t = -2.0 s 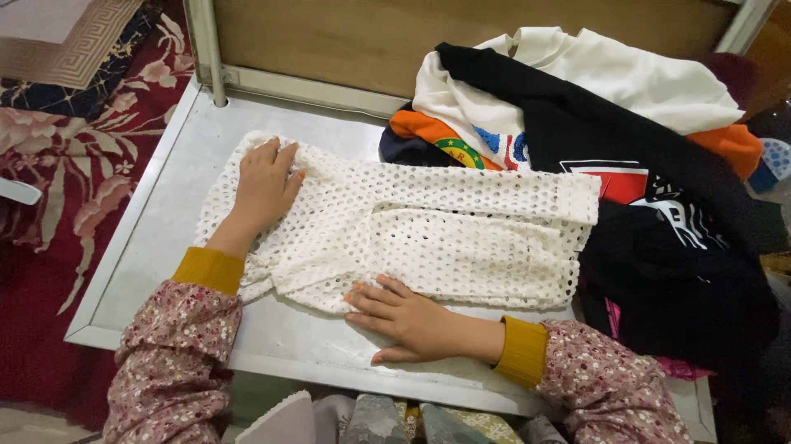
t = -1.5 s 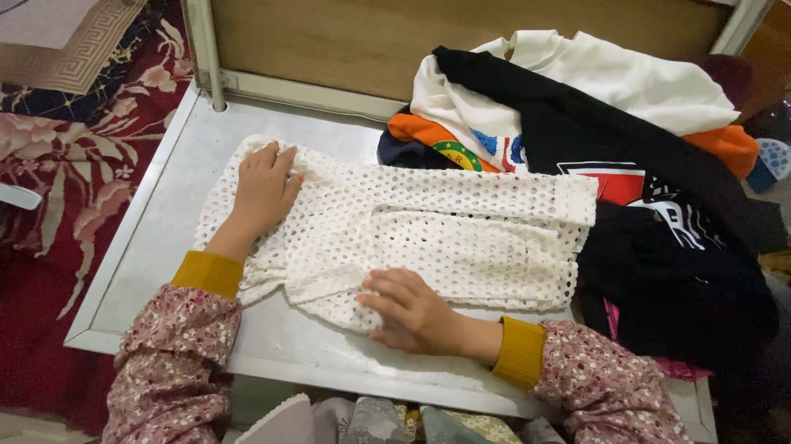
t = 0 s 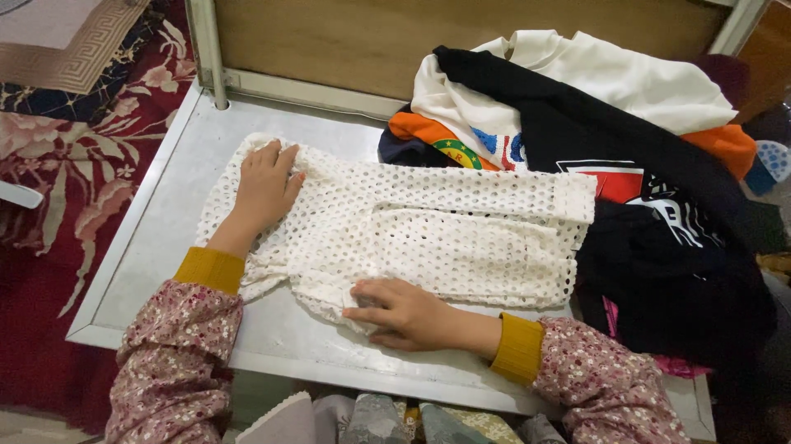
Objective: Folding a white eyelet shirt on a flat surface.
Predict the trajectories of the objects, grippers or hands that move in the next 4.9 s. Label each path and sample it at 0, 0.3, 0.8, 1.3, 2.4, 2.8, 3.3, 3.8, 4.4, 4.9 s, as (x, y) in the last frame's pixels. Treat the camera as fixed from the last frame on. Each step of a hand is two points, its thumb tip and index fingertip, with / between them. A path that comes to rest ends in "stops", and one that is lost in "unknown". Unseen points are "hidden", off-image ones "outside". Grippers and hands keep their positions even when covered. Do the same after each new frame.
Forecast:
left hand: (304, 176)/(296, 148) (304, 176)/(297, 148) (303, 176)/(296, 148) (291, 164)/(290, 151) (322, 225)/(327, 195) (300, 192)/(314, 166) (390, 214)/(397, 178) (400, 255)/(387, 187) (398, 247)/(387, 187) (405, 248)/(412, 200)
right hand: (367, 337)/(349, 314) (372, 321)/(366, 317) (462, 237)/(460, 251) (425, 303)/(409, 268) (468, 213)/(460, 208) (513, 208)/(506, 183) (419, 220)/(417, 189) (431, 250)/(459, 195) (506, 243)/(538, 186) (447, 254)/(453, 208)

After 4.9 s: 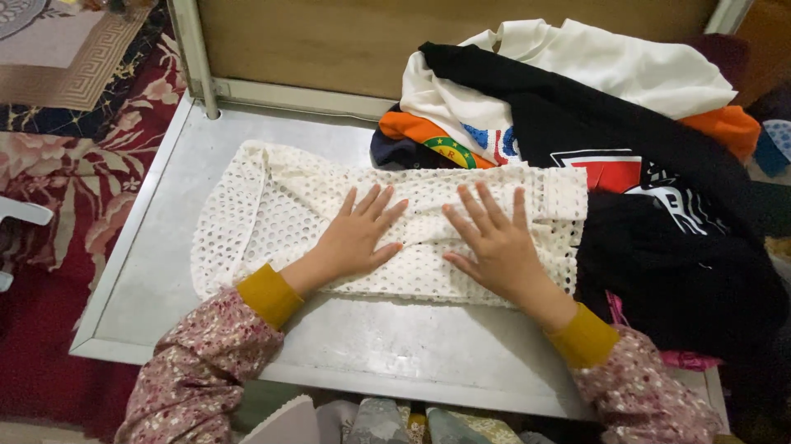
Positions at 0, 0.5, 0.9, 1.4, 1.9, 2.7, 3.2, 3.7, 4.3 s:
left hand: (401, 247)/(406, 199) (402, 248)/(403, 205) (401, 247)/(402, 204) (401, 247)/(403, 205) (402, 247)/(404, 205) (401, 248)/(402, 206) (400, 247)/(403, 205) (404, 239)/(411, 209) (502, 327)/(526, 293)
right hand: (442, 252)/(446, 205) (452, 254)/(459, 208) (470, 254)/(480, 207) (498, 246)/(516, 197) (462, 277)/(456, 232) (497, 242)/(507, 205) (496, 239)/(509, 202) (510, 235)/(519, 204) (531, 220)/(549, 187)

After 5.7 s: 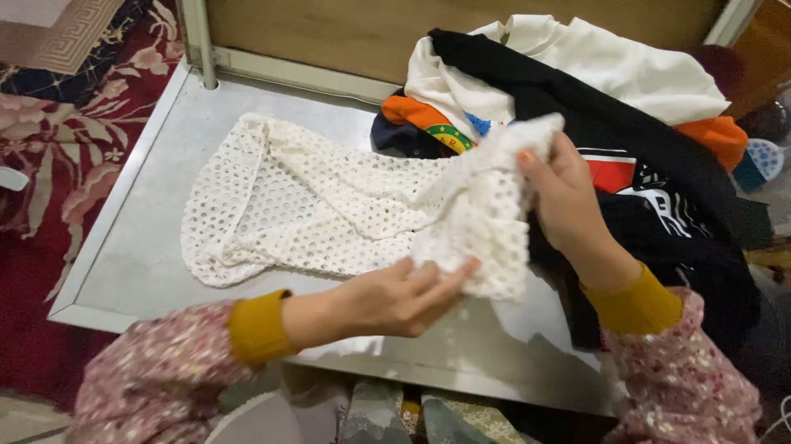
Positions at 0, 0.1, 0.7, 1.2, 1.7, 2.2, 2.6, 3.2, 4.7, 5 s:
white eyelet shirt: (368, 212) (354, 209) (282, 208) (290, 205) (293, 200) (291, 205) (288, 205) stops
left hand: (440, 289)/(464, 280) (400, 279)/(416, 271) (248, 259)/(234, 233) (255, 163)/(251, 134) (250, 120)/(248, 113) (315, 183)/(310, 146) (314, 180)/(301, 143) (299, 185)/(300, 153) (286, 247)/(274, 204) (254, 233)/(243, 199)
right hand: (520, 154)/(522, 141) (476, 135)/(479, 122) (329, 187)/(323, 167) (352, 167)/(355, 155) (360, 156)/(362, 147) (316, 206)/(304, 166) (343, 190)/(340, 155) (299, 278)/(267, 243) (300, 278)/(274, 248) (303, 289)/(271, 258)

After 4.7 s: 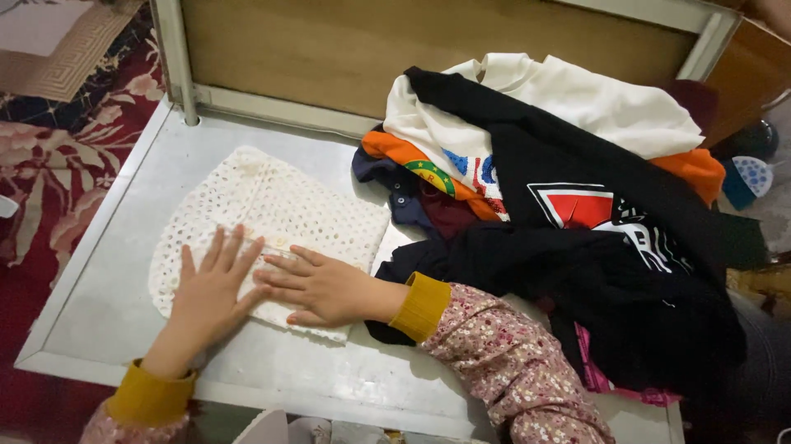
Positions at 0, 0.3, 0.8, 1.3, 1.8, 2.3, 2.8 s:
left hand: (272, 285)/(260, 241) (240, 272)/(229, 236) (289, 204)/(278, 167) (298, 205)/(289, 174) (300, 209)/(287, 176) (353, 325)/(343, 264) (342, 312)/(355, 277)
right hand: (286, 319)/(259, 288) (288, 331)/(255, 299) (298, 263)/(287, 217) (318, 234)/(311, 202) (330, 224)/(328, 191) (342, 200)/(342, 170) (362, 261)/(371, 280)

